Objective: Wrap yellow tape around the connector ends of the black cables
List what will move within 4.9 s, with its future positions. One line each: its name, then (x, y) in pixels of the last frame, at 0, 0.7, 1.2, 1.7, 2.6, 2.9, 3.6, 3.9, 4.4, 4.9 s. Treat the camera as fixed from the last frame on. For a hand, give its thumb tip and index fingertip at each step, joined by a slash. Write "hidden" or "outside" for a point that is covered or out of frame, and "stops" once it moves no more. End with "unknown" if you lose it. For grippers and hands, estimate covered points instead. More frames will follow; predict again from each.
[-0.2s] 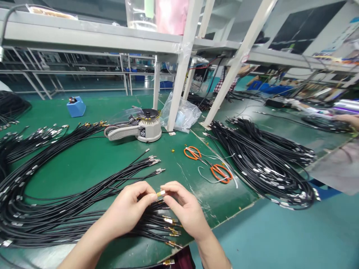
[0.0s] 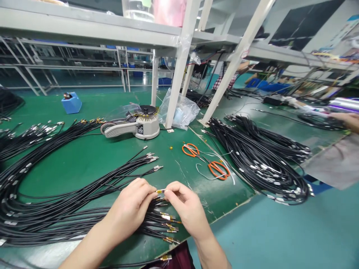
black cable with metal connector: (161, 191) (165, 205) (156, 192) hidden hidden hidden hidden hidden hidden hidden
piece of yellow tape: (159, 192) (164, 205) (163, 190) hidden hidden hidden hidden hidden hidden hidden
left hand: (154, 193)/(157, 197) (162, 206)/(167, 213) (150, 172)/(152, 173) (144, 158)/(145, 155) (153, 179)/(161, 172) (152, 185)/(161, 184) (149, 186)/(160, 183) (148, 185)/(160, 181) (148, 183)/(154, 177) (149, 184)/(154, 181)
right hand: (166, 190)/(167, 197) (168, 203)/(170, 211) (177, 178)/(174, 179) (148, 114)/(147, 116) (164, 180)/(161, 186) (161, 184)/(159, 190) (156, 182)/(155, 190) (156, 182)/(155, 190) (154, 181)/(151, 186) (165, 184)/(162, 181)

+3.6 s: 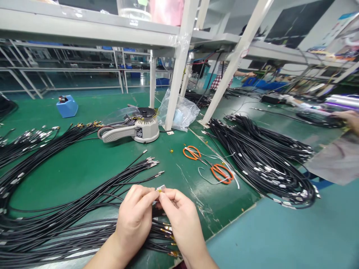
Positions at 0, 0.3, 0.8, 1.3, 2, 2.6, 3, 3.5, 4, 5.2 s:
black cable with metal connector: (160, 188) (160, 187) (158, 186) (159, 186) (158, 188) (155, 186) (155, 186) (155, 191) (156, 211) hidden
piece of yellow tape: (160, 191) (161, 190) (156, 190) (159, 191) (156, 192) (154, 190) (153, 189) (153, 193) (154, 213) hidden
left hand: (151, 196)/(162, 193) (149, 195)/(162, 191) (149, 192)/(155, 186) (150, 193)/(155, 190) (155, 191)/(154, 200) (154, 189)/(150, 200) (154, 189)/(151, 199) (154, 193)/(149, 207) (156, 211)/(147, 226) (150, 180)/(154, 179)
right hand: (158, 192)/(157, 201) (158, 191)/(157, 201) (155, 191)/(152, 195) (167, 194)/(164, 189) (160, 194)/(158, 200) (157, 192)/(156, 200) (155, 190)/(155, 196) (154, 192)/(154, 198) (153, 210)/(155, 211) (179, 180)/(178, 184)

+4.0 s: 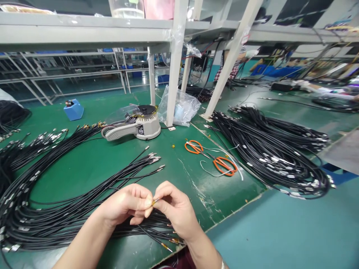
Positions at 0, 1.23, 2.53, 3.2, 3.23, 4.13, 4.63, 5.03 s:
black cable with metal connector: hidden hidden (160, 170) (156, 180) (156, 180) (154, 178) (153, 177) (153, 180)
piece of yellow tape: hidden hidden (166, 180) (156, 183) (155, 183) (153, 183) stops
left hand: (154, 200)/(148, 213) (152, 175)/(156, 174) (154, 176)/(159, 172) (147, 186)/(156, 187) (147, 186)/(156, 187) (146, 184)/(153, 178) (146, 183)/(150, 181) (147, 182)/(149, 189)
right hand: (153, 199)/(154, 200) (180, 173)/(179, 177) (166, 181)/(165, 185) (153, 183)/(155, 189) (153, 183)/(154, 189) (153, 181)/(150, 185) (156, 181)/(156, 184) (154, 184)/(152, 188)

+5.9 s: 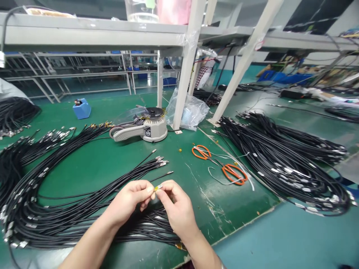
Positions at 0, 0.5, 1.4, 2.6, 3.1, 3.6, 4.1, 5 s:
black cable with metal connector: (158, 188) (163, 197) hidden hidden hidden hidden hidden hidden
black cable with metal connector: hidden hidden hidden (170, 170) (173, 183) (172, 183) (171, 182) (169, 180)
piece of yellow tape: (156, 189) (160, 198) hidden hidden hidden hidden hidden hidden
piece of yellow tape: hidden hidden hidden (181, 184) (175, 192) (172, 189) (172, 189) (168, 184)
left hand: (157, 188)/(153, 199) (159, 196)/(156, 206) (166, 178)/(167, 173) (166, 174)/(171, 171) (165, 188)/(173, 186) (161, 189)/(172, 189) (161, 189)/(174, 183) (160, 186)/(168, 180)
right hand: (159, 190)/(158, 194) (163, 200)/(160, 197) (181, 180)/(180, 183) (186, 189)/(178, 183) (182, 202)/(173, 191) (177, 200)/(170, 187) (175, 198)/(169, 185) (183, 190)/(172, 188)

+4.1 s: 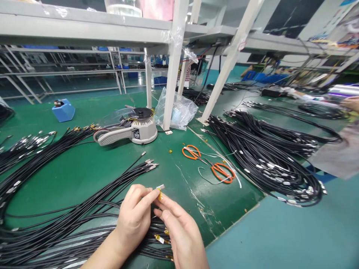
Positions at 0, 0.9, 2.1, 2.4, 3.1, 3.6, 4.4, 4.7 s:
black cable with metal connector: (160, 188) (157, 185) (159, 189) (159, 189) (156, 203) (166, 198) (172, 217) (171, 213)
piece of yellow tape: (160, 195) (157, 190) (157, 191) (156, 191) (155, 205) (164, 199) (172, 217) (172, 213)
left hand: (148, 196)/(161, 190) (148, 194)/(156, 186) (156, 193)/(155, 200) (157, 193)/(154, 200) (156, 207)/(150, 218) (161, 202)/(161, 211) (129, 187)/(134, 188) (130, 187)/(134, 192)
right hand: (162, 207)/(157, 192) (171, 197)/(161, 194) (160, 195)/(158, 201) (160, 196)/(158, 201) (156, 203)/(156, 205) (169, 198)/(170, 199) (180, 214)/(182, 225) (153, 170)/(148, 164)

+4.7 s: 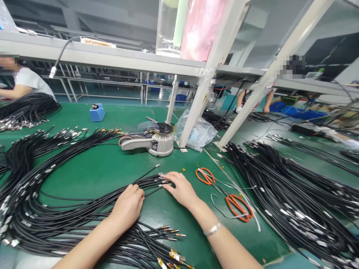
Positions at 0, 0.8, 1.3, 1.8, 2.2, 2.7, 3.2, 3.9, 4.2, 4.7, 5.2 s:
piece of yellow tape: hidden hidden hidden hidden (178, 210) (176, 207) (177, 206) (173, 200) (173, 202) (172, 205) (172, 205)
left hand: (141, 194)/(144, 201) (164, 201)/(171, 202) (165, 194)/(171, 199) (172, 199)/(178, 197) (171, 207)/(177, 210) (167, 207)/(178, 210) (167, 207)/(179, 208) (166, 201)/(170, 197) (166, 203)/(170, 201) (171, 204)/(168, 212) (173, 206)/(168, 214)
right hand: (165, 184)/(162, 176) (161, 132)/(160, 134) (156, 126)/(155, 128) (182, 207)/(179, 212) (178, 209)/(177, 218) (177, 207)/(176, 216) (177, 206)/(175, 214) (183, 207)/(177, 202) (174, 204)/(172, 211) (175, 208)/(172, 212) (174, 207)/(171, 212)

